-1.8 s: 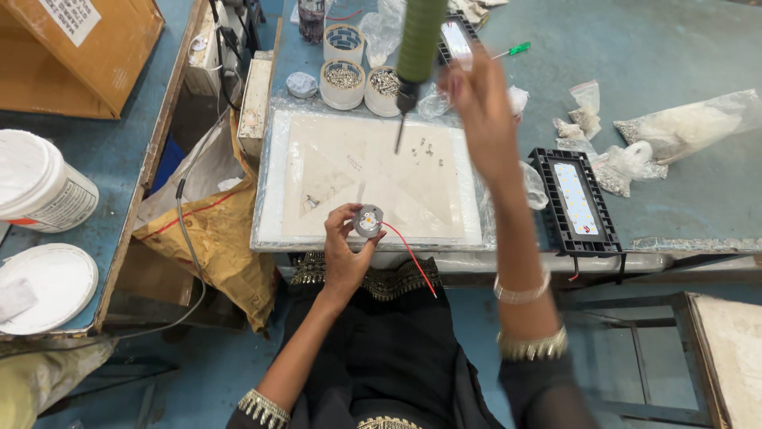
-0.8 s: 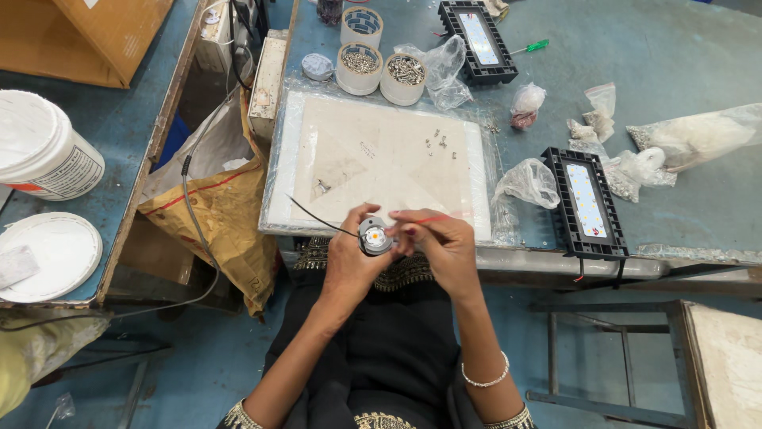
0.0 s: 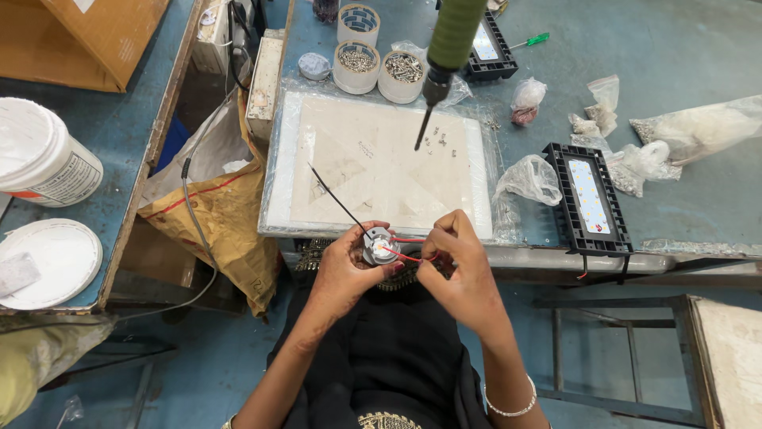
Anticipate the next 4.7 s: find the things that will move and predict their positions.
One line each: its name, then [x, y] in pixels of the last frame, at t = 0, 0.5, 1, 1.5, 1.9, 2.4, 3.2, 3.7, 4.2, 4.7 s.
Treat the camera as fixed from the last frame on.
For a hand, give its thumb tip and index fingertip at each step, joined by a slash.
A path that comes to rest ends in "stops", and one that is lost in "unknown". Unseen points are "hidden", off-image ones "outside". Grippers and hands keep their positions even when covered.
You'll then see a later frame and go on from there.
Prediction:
round LED module with red and black wires: [380, 247] [388, 251] [394, 252] [399, 260] [393, 254] [405, 271] [379, 284] [406, 275] [406, 277] [419, 278]
left hand: [397, 267]/[390, 227] [410, 274]/[395, 230] [406, 273]/[400, 223] [417, 292]/[369, 207] [405, 283]/[397, 231] [382, 243]/[407, 244] [313, 193]/[323, 194] [374, 244]/[390, 243] [375, 249]/[383, 244] [397, 267]/[400, 260]
right hand: [425, 266]/[433, 261] [421, 265]/[428, 261] [431, 268]/[436, 266] [414, 269]/[420, 259] [428, 275]/[423, 223] [425, 278]/[404, 239] [389, 286]/[373, 262] [414, 270]/[395, 251] [418, 272]/[397, 255] [424, 273]/[408, 261]

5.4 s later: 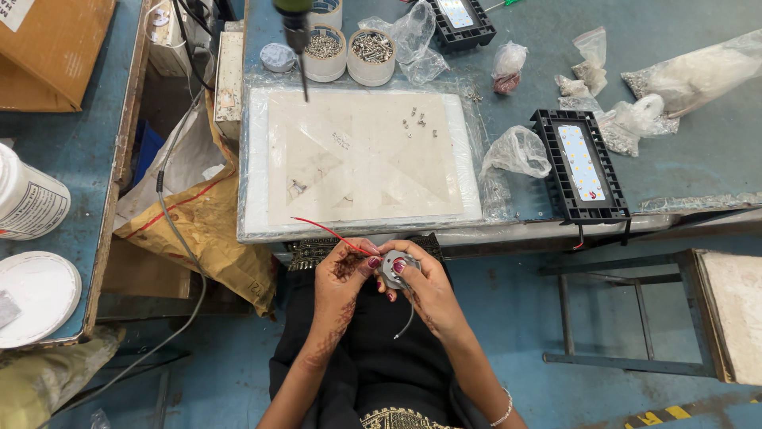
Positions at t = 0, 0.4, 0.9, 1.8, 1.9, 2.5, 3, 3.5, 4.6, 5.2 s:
round LED module with red and black wires: [398, 268] [398, 269] [398, 269] [399, 270] [399, 270] [399, 271] [402, 272] [396, 273] [367, 260] [364, 262]
left hand: [374, 261]/[373, 252] [375, 262]/[373, 253] [374, 261]/[372, 252] [376, 262]/[374, 252] [377, 262]/[374, 252] [376, 263]/[375, 253] [379, 267]/[378, 262] [374, 265]/[372, 265] [342, 241]/[370, 243] [336, 240]/[371, 240]
right hand: [399, 264]/[381, 250] [398, 264]/[381, 252] [398, 264]/[382, 251] [400, 265]/[382, 252] [399, 265]/[382, 253] [399, 266]/[382, 254] [402, 268]/[387, 256] [394, 270]/[383, 256] [418, 249]/[406, 243] [378, 274]/[382, 274]

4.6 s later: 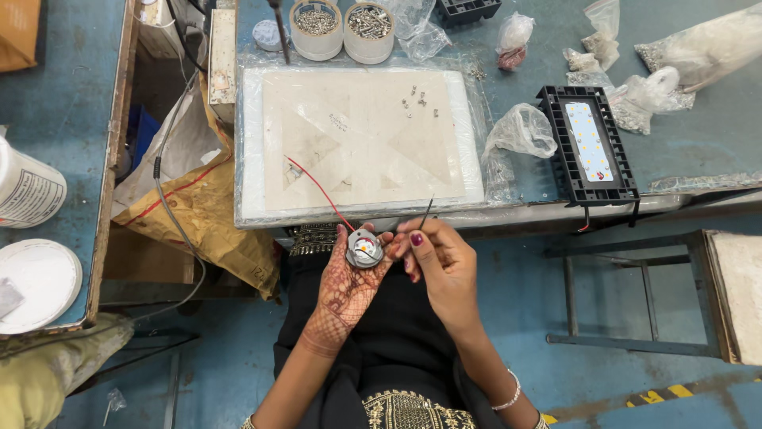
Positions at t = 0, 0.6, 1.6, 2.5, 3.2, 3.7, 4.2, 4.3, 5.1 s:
round LED module with red and black wires: [364, 248] [362, 250] [364, 261] [360, 261] [366, 271] [381, 286] [392, 307] [394, 304] [396, 291]
left hand: [339, 228]/[368, 229] [332, 228]/[368, 227] [337, 241]/[375, 245] [334, 245]/[374, 248] [343, 249]/[380, 257] [364, 261]/[394, 268] [374, 267]/[406, 295] [375, 268]/[410, 299] [390, 253]/[416, 288]
right hand: [417, 236]/[404, 230] [376, 263]/[380, 262] [374, 267]/[381, 264] [365, 272]/[373, 270] [370, 273]/[375, 272] [383, 261]/[385, 257] [440, 211]/[441, 219] [452, 203]/[449, 210] [440, 208]/[426, 224]

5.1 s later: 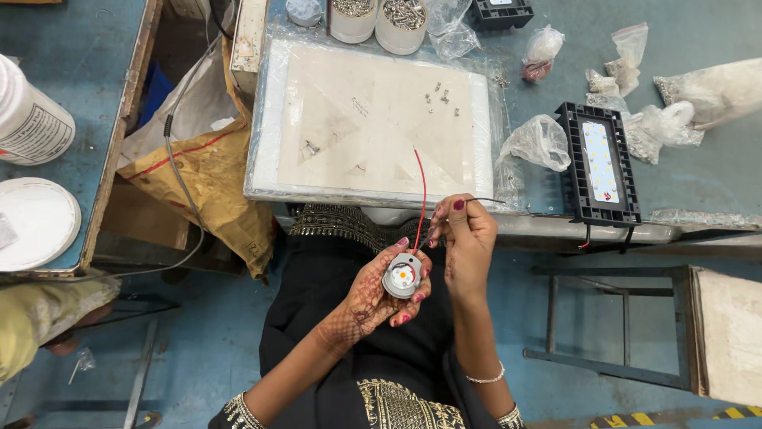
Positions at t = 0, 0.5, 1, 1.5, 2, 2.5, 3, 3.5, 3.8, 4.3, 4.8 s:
round LED module with red and black wires: [402, 275] [407, 256] [404, 254] [403, 255] [387, 247] [390, 248] [382, 241] [386, 211] [422, 189] [407, 57] [331, 131]
left hand: [401, 238]/[422, 275] [394, 238]/[414, 233] [400, 246]/[419, 234] [399, 248]/[415, 235] [388, 239]/[401, 230] [390, 240]/[403, 229] [383, 234]/[394, 221] [385, 206]/[385, 188] [371, 174]/[377, 153] [341, 149]/[339, 144] [342, 144]/[310, 107]
right hand: [457, 199]/[441, 214] [473, 196]/[453, 209] [478, 199]/[458, 210] [477, 200]/[456, 210] [464, 202]/[444, 214] [465, 202]/[444, 212] [429, 209]/[418, 197] [400, 227]/[398, 201] [438, 197]/[425, 185] [434, 46]/[417, 53] [349, 129]/[330, 120]

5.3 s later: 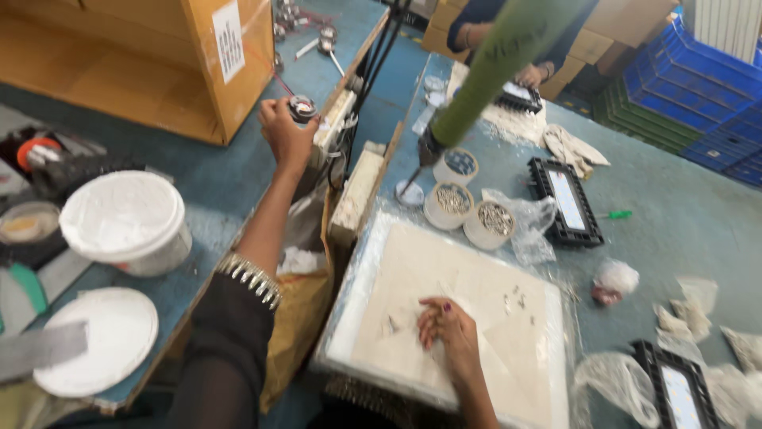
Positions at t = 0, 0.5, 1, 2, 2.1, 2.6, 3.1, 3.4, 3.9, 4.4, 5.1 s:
round LED module with red and black wires: [301, 108] [297, 87] hidden hidden hidden hidden hidden hidden hidden hidden hidden
black rectangular LED floodlight: [681, 396] [681, 396] [681, 396] [666, 397] [672, 396] [625, 390] [477, 352] stops
left hand: [317, 119]/[291, 99] [301, 92]/[285, 76] [370, 150]/[347, 129] [405, 324]/[404, 310] [405, 326]/[406, 313] [411, 341]/[410, 325] [405, 341]/[404, 329] [403, 340]/[403, 330] [499, 320]/[504, 279] [520, 296]/[506, 282] [509, 258]/[507, 263]
right hand: [447, 304]/[420, 305] [458, 343]/[446, 351] [421, 330]/[407, 335] [639, 411]/[708, 392] [650, 410]/[721, 395] outside/[671, 365] [488, 331]/[507, 289] [506, 314]/[513, 287] [518, 333]/[530, 305] [520, 303]/[520, 298] [515, 293]/[514, 288]

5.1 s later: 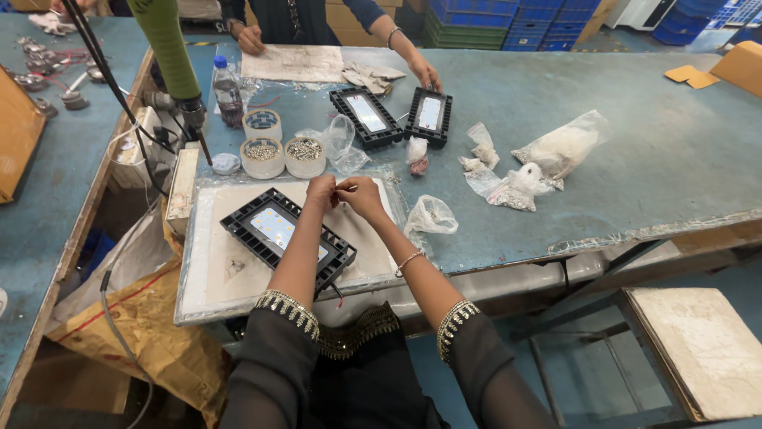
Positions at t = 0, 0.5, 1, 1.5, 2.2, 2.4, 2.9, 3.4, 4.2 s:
small open clear plastic bag: [431, 217] [431, 217] [431, 217] [431, 217] [431, 217] [431, 217] [435, 212] [390, 99] [487, 172]
bunch of small metal screws: hidden [332, 176] [323, 174] [329, 185] [368, 186] [403, 188] hidden hidden hidden
left hand: [336, 172]/[339, 178] [329, 165]/[330, 165] [322, 164]/[323, 164] [325, 173]/[329, 172] [371, 176]/[376, 172] [411, 179]/[414, 182] [452, 202]/[448, 196] [215, 278]/[217, 270] [220, 282]/[222, 275]
right hand: [337, 192]/[337, 189] [347, 171]/[349, 164] [355, 222]/[349, 218] [345, 215]/[348, 209] [371, 162]/[373, 161] [439, 169]/[443, 171] [448, 204]/[446, 202] [410, 76]/[412, 81] [485, 218]/[489, 217]

